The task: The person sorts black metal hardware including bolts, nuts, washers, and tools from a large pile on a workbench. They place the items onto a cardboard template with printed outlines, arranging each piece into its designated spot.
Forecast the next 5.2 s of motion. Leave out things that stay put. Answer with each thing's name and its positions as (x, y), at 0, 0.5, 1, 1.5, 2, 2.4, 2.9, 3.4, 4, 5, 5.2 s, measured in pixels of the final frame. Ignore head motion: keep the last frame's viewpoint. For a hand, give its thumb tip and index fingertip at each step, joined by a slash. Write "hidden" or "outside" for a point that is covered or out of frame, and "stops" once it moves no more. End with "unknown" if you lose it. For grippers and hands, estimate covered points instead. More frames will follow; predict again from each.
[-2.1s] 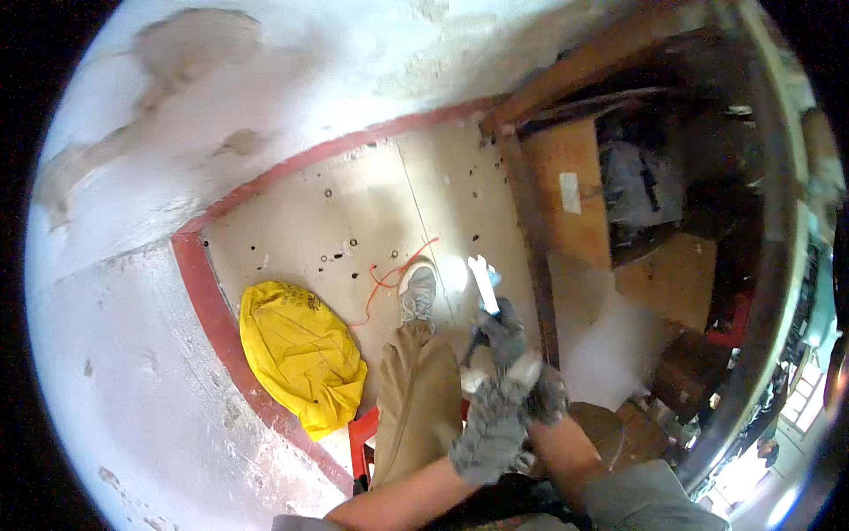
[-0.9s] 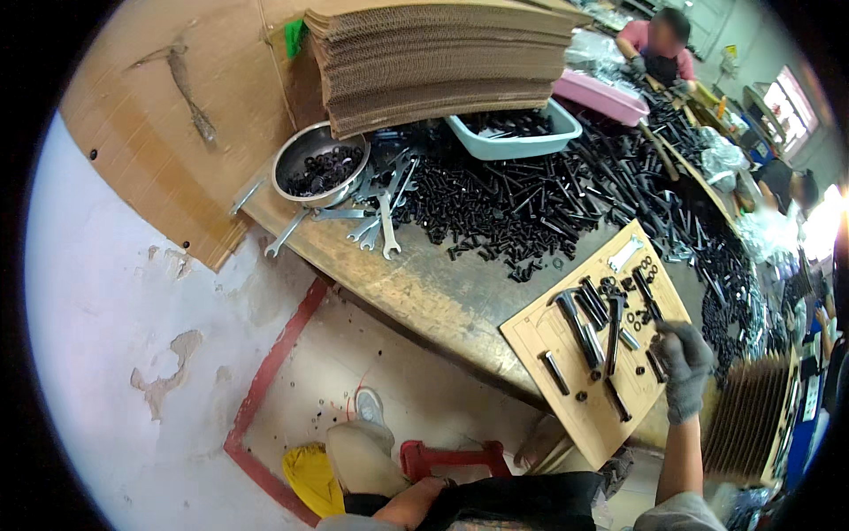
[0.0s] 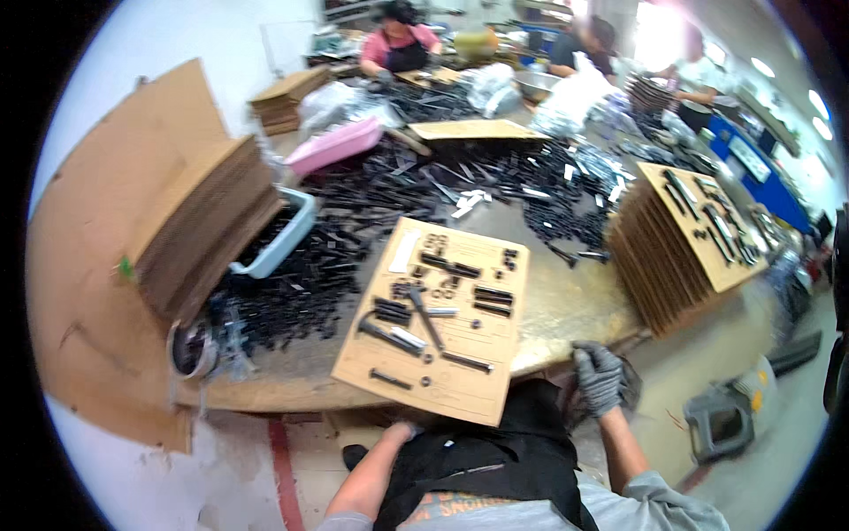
cardboard template with hardware: (435, 319) (435, 319) (462, 311) (456, 315) (457, 314) (459, 311) (451, 317) (450, 311) (460, 277) (507, 162) (512, 160)
pale empty cardboard template: (478, 130) (478, 130) (478, 130) (505, 122) (521, 146) (586, 187) stops
right hand: (593, 353)/(590, 345) (556, 236)/(556, 218) (522, 231)/(529, 232) (519, 140)/(516, 144) (538, 178)/(535, 176) (517, 230)/(527, 232) (515, 239)/(521, 239) (523, 236)/(525, 240) (528, 215)/(530, 221) (579, 139)/(580, 146) (585, 141)/(589, 145)

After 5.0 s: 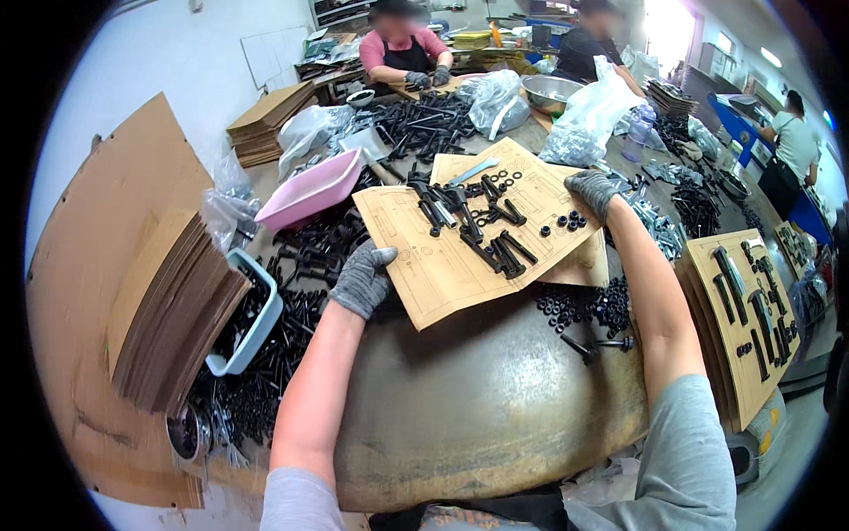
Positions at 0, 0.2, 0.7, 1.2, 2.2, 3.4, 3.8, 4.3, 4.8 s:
brown printed cardboard template: hidden hidden hidden hidden (146, 279) (160, 249) (115, 269) (150, 206) (468, 429)
left hand: (394, 252)/(404, 230) (415, 232)/(423, 215) (424, 239)/(407, 228) (397, 239)/(380, 222) (116, 366)/(125, 360) (134, 426)/(108, 395) (123, 396)/(108, 376) (91, 378)/(91, 371) (385, 431)/(389, 416)
right hand: (565, 184)/(567, 192) (573, 183)/(578, 186) (579, 190)/(579, 193) (567, 193)/(566, 189) (199, 210)/(223, 206) (259, 182)/(287, 150) (167, 193)/(196, 158) (263, 112)/(262, 102) (535, 292)/(540, 273)

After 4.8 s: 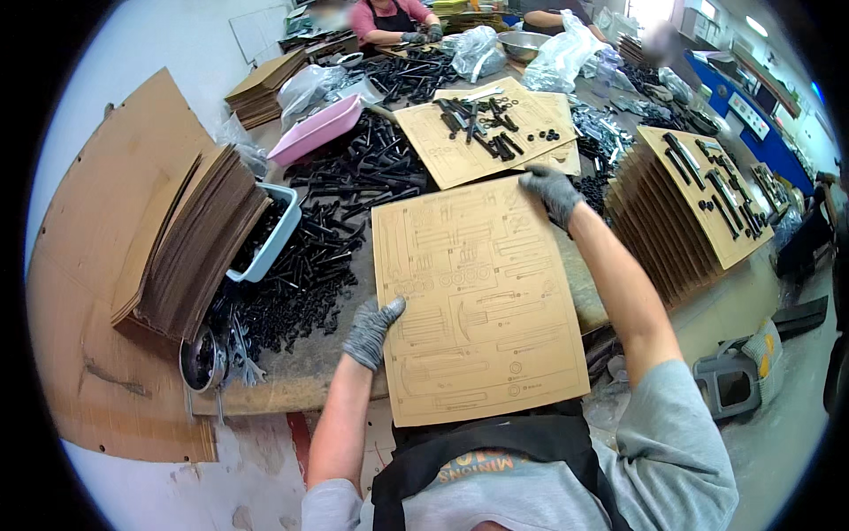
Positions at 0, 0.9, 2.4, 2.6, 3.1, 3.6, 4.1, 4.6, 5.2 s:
pair of long black bolts: (503, 147) (503, 147) (512, 153) (490, 242) (480, 283) (487, 284) (483, 280) stops
black hex bolt: hidden hidden hidden hidden (507, 125) (501, 178) (491, 244) (470, 249) (416, 250)
black hex bolt: hidden hidden hidden hidden hidden hidden (487, 183) (483, 246) (425, 256)
left hand: (401, 300)/(403, 294) (483, 291)/(469, 259) (488, 296)/(475, 265) (464, 276)/(446, 248) (477, 290)/(470, 270) (484, 292)/(478, 270) (478, 284)/(472, 269) (451, 267)/(453, 253) (412, 259)/(412, 248)
right hand: (518, 178)/(522, 169) (503, 243)/(525, 239) (516, 169)/(530, 169) (504, 259)/(510, 247) (515, 129)/(521, 127) (523, 137)/(529, 129) (487, 195)/(490, 186) (478, 252)/(486, 244) (438, 254)/(442, 249)

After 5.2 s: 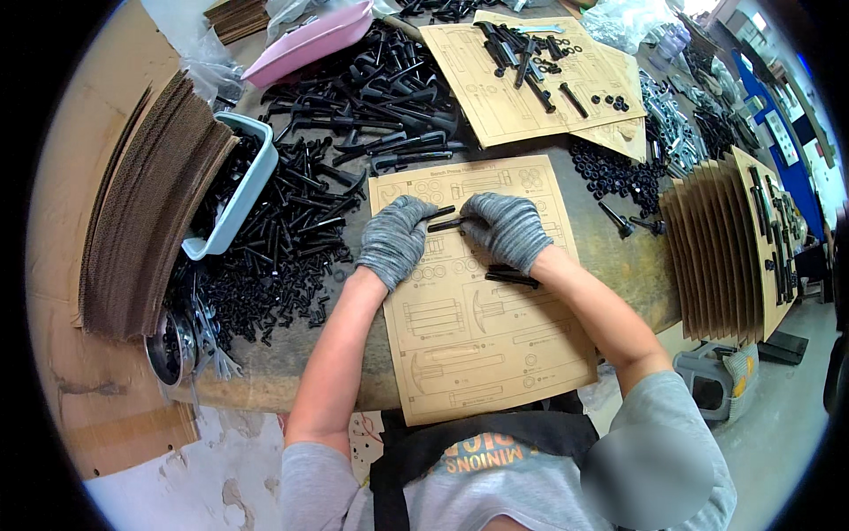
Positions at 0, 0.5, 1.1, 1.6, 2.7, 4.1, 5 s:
pair of long black bolts: (512, 276) (512, 276) (512, 276) (512, 276) (512, 276) (525, 272) (516, 324)
left hand: (429, 225)/(431, 209) (445, 236)/(439, 217) (441, 235)/(439, 219) (441, 227)/(438, 212) (447, 232)/(443, 219) (517, 278)/(524, 251) (481, 267)/(471, 253)
right hand: (465, 225)/(471, 217) (577, 64)/(576, 65) (548, 48)/(562, 45) (497, 227)/(503, 217) (488, 223)/(484, 211) (559, 90)/(553, 86) (519, 251)/(513, 239)

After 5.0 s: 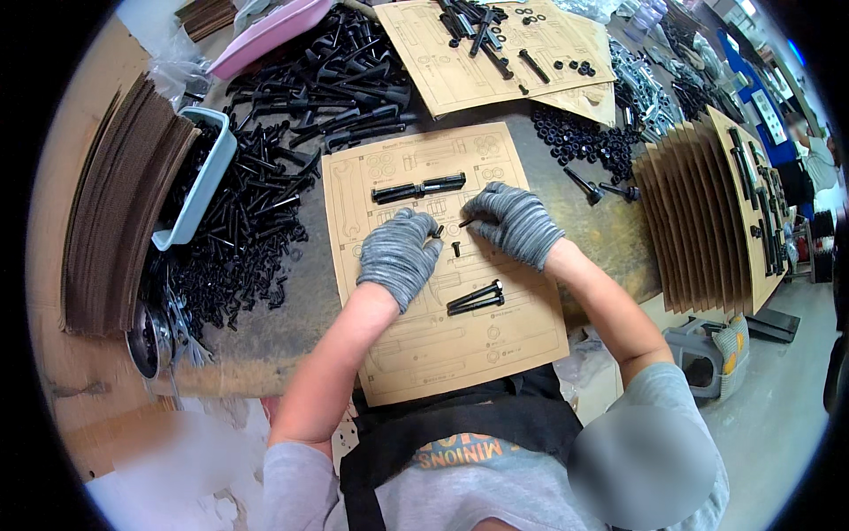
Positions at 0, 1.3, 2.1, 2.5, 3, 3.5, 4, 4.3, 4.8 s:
small black screws: (455, 239) (440, 213) (440, 213) (433, 213) stops
left hand: (438, 240)/(428, 227) (424, 246)/(420, 240) (423, 231)/(413, 223) (425, 225)/(415, 220) (440, 223)/(436, 202) (441, 220)/(435, 198) (418, 232)/(410, 232) stops
right hand: (478, 222)/(471, 211) (535, 95)/(541, 91) (462, 231)/(468, 222) (439, 205)/(433, 198) (451, 209)/(449, 199) (450, 207)/(449, 197) (483, 145)/(485, 143) (529, 25)/(521, 15) (507, 26)/(507, 24)

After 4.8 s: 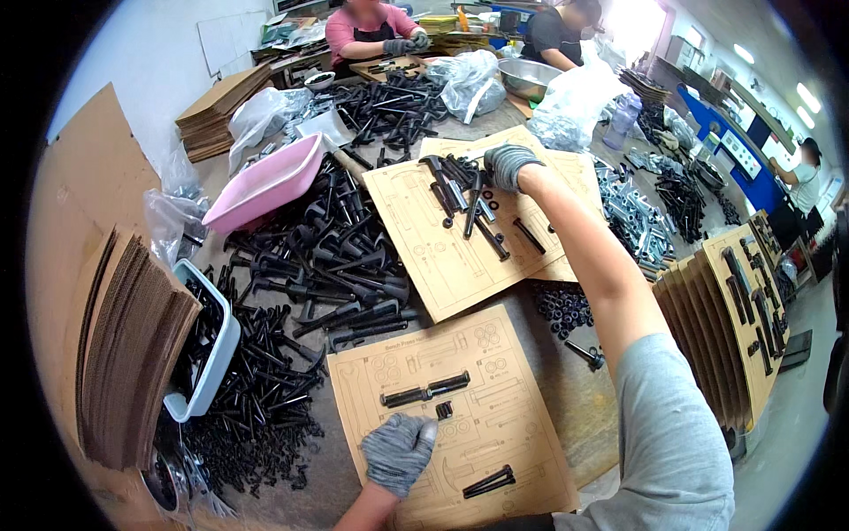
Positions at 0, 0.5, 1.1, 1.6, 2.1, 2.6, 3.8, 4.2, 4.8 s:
small black screws: (486, 173) (482, 236) (422, 446) (422, 445) (422, 445) (400, 415) stops
left hand: (433, 427)/(425, 426) (434, 420)/(424, 421) (401, 457)/(398, 440) (400, 431)/(393, 424) (426, 451)/(416, 447) (391, 427)/(379, 415) (408, 427)/(396, 407) (358, 424)/(356, 431) (351, 429)/(354, 435)
right hand: (496, 177)/(496, 173) (485, 248)/(480, 242) (437, 440)/(430, 426) (409, 407)/(415, 398) (447, 445)/(447, 436) (408, 405)/(418, 399) (415, 402)/(413, 394) (510, 160)/(501, 154) (501, 157)/(494, 145)

